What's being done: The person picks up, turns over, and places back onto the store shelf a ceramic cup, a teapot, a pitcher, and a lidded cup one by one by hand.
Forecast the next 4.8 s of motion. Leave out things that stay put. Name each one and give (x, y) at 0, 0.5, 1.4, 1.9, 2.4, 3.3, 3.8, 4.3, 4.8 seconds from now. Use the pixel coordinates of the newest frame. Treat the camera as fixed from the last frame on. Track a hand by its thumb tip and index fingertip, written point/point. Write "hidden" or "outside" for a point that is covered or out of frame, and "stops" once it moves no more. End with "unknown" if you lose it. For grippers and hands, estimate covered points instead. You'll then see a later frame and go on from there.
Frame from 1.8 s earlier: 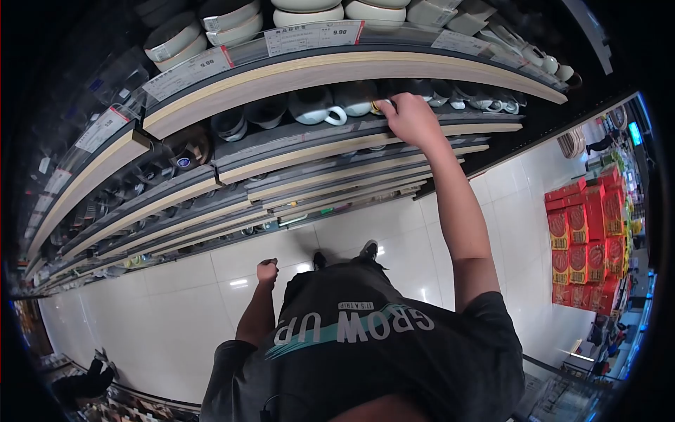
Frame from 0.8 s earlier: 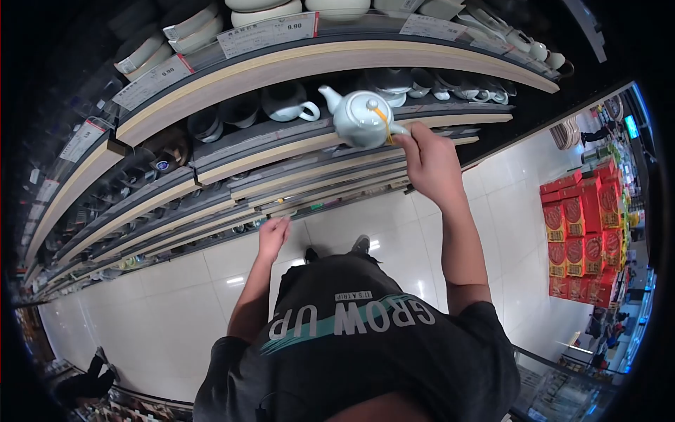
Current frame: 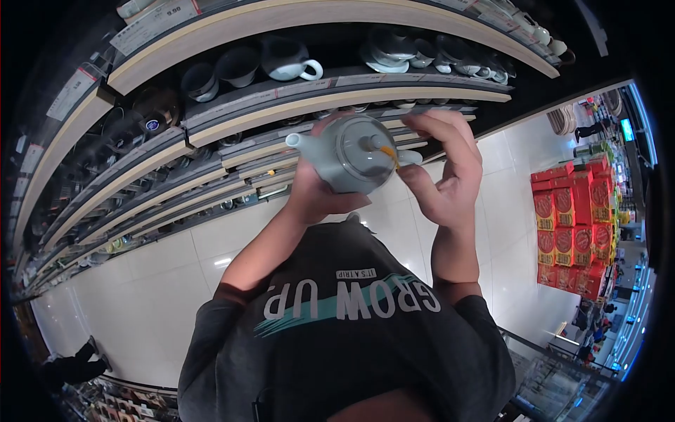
pale celadon teapot: (352, 154) (334, 177) (347, 196) (350, 201) (352, 202) (350, 199) (352, 199) (349, 202) (348, 196)
celadon teapot lid with yellow cord: (366, 147) (352, 173) (439, 172) (441, 181) (391, 206) (366, 200) (368, 200) (364, 199) (364, 194)
left hand: (368, 201)/(346, 115) (353, 227)/(333, 134) (355, 251)/(331, 150) (355, 254)/(342, 154) (359, 254)/(351, 160) (362, 247)/(351, 159) (361, 249)/(352, 159) (355, 249)/(354, 159) (360, 244)/(351, 157)
right hand: (397, 161)/(411, 123) (362, 178)/(362, 161) (458, 177)/(439, 150) (450, 186)/(442, 157) (395, 215)/(402, 194) (370, 207)/(374, 193) (372, 204)/(376, 191) (368, 209)/(372, 192) (364, 203)/(374, 188)

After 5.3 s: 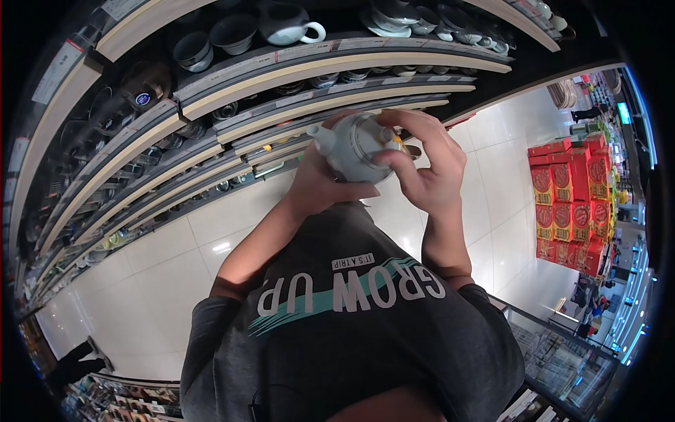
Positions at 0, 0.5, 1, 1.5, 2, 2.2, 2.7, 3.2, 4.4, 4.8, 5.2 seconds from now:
pale celadon teapot: (360, 150) (365, 150) (366, 146) (363, 142) (386, 129) (388, 126) (388, 126) (386, 126) (371, 153) (355, 160) (354, 166)
celadon teapot lid with yellow cord: (376, 139) (378, 139) (381, 134) (377, 129) (411, 109) hidden hidden hidden (399, 142) (379, 167) (381, 177)
left hand: (375, 195)/(359, 114) (371, 196)/(361, 117) (372, 185)/(370, 121) (369, 180)/(366, 122) (374, 166)/(360, 110) (378, 160)/(358, 106) (384, 155)/(361, 105) (383, 133)/(365, 96) (346, 154)/(347, 120) (326, 158)/(334, 138) (327, 170)/(332, 145)
right hand: (375, 157)/(391, 122) (364, 211)/(391, 122) (358, 192)/(394, 117) (358, 175)/(389, 113) (394, 162)/(415, 101) (433, 125)/(391, 105) (435, 120)/(383, 110) (438, 123)/(378, 109) (360, 200)/(422, 121) (339, 195)/(393, 163) (372, 184)/(389, 174)

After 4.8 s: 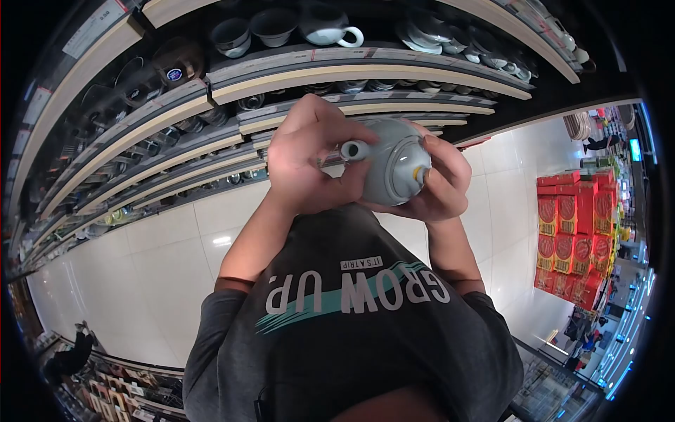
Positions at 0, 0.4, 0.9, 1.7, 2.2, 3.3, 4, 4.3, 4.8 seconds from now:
pale celadon teapot: (388, 161) (387, 167) (384, 164) (383, 142) (390, 120) (397, 76) (389, 25) (384, 29) (378, 29)
celadon teapot lid with yellow cord: (410, 171) (411, 180) (403, 178) (401, 130) (404, 103) (410, 62) hidden hidden hidden
left hand: (358, 156)/(372, 137) (360, 167)/(369, 144) (360, 158)/(368, 137) (372, 163)/(371, 103) (379, 144)/(373, 92) (381, 85)/(381, 66) (379, 82)/(379, 64) (375, 85)/(375, 70) (373, 99)/(375, 88)
right hand: (365, 195)/(427, 168) (399, 187)/(420, 178) (402, 182)/(415, 154) (371, 177)/(425, 120) (384, 162)/(415, 80) (440, 90)/(434, 88) (422, 29)/(426, 30) (418, 30)/(420, 33) (410, 33)/(414, 39)

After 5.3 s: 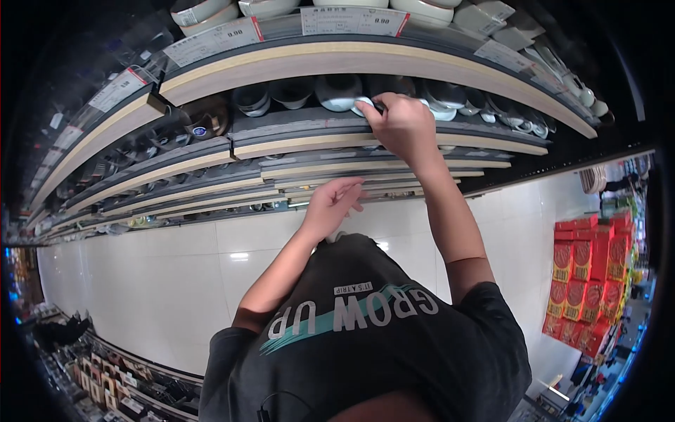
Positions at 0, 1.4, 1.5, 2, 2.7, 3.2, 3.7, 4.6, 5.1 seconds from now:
small pale celadon pitcher: (339, 94) (353, 197) (342, 197) (295, 200) (236, 212) (211, 227) (229, 213) (335, 194) (368, 200)
left hand: (356, 188)/(363, 182) (363, 248)/(329, 151) (352, 252)/(318, 151) (302, 235)/(284, 162) (235, 241)/(257, 178) (202, 265)/(227, 192) (222, 252)/(247, 180) (323, 220)/(339, 160) (363, 229)/(368, 166)
right hand: (364, 105)/(379, 103) (397, 199)/(408, 168) (389, 209)/(404, 167) (290, 235)/(295, 216) (215, 239)/(200, 224) (212, 251)/(210, 226) (220, 242)/(218, 226) (378, 209)/(377, 202) (405, 217)/(406, 206)

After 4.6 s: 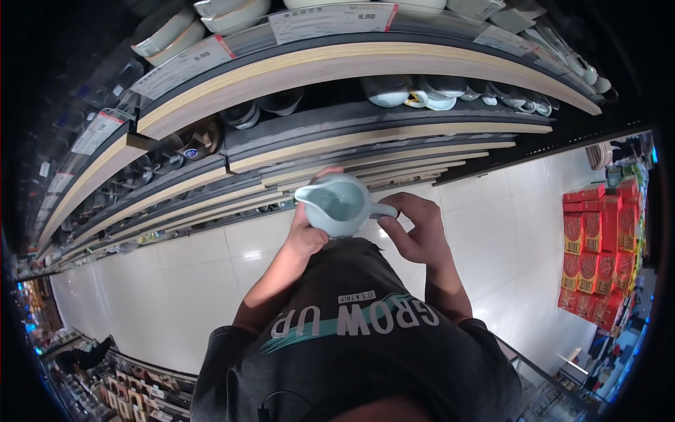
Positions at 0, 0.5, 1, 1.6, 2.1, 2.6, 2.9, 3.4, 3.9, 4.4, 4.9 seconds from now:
small pale celadon pitcher: (337, 205) (361, 205) (360, 203) (354, 217) (357, 240) (367, 246) (365, 246) (364, 240) (352, 226) (321, 233) (303, 246)
left hand: (328, 237)/(338, 167) (370, 242)/(370, 170) (372, 245)/(367, 171) (356, 260)/(354, 186) (355, 291)/(357, 210) (360, 301)/(370, 218) (364, 301)/(375, 217) (359, 291)/(372, 204) (337, 271)/(352, 193) (278, 279)/(305, 202) (239, 307)/(273, 222)
right hand: (383, 216)/(382, 208) (412, 222)/(413, 210) (412, 218)/(410, 205) (401, 232)/(400, 224) (402, 261)/(402, 252) (411, 269)/(411, 262) unknown

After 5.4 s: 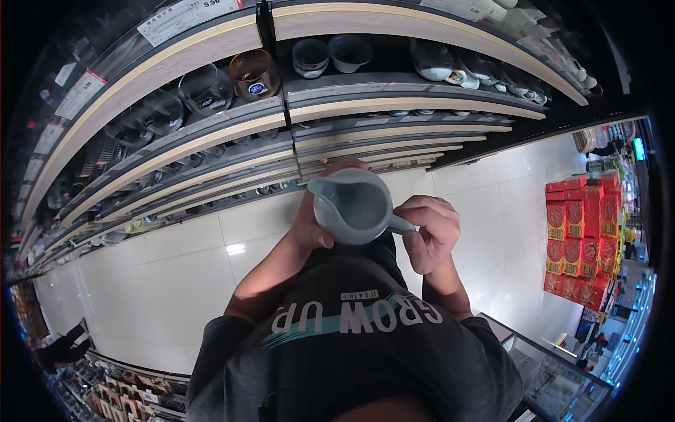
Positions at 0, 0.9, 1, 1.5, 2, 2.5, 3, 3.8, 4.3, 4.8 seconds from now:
small pale celadon pitcher: (352, 206) (394, 118) (402, 95) (402, 60) (396, 62) stops
left hand: (328, 248)/(358, 163) (380, 125)/(383, 117) (387, 112)/(381, 100) (406, 111)/(396, 91) (407, 122)/(399, 102) (396, 145)/(395, 130) (296, 235)/(293, 231) (414, 194)/(408, 194) (404, 201)/(400, 205) (448, 163)/(444, 164)
right hand: (405, 232)/(400, 219) (431, 134)/(420, 130) (441, 111)/(433, 109) (433, 66)/(438, 72) (428, 68)/(432, 73) (425, 71)/(430, 69) (404, 193)/(403, 186) (468, 219)/(464, 219) (470, 261)/(466, 263) (486, 220)/(481, 223)

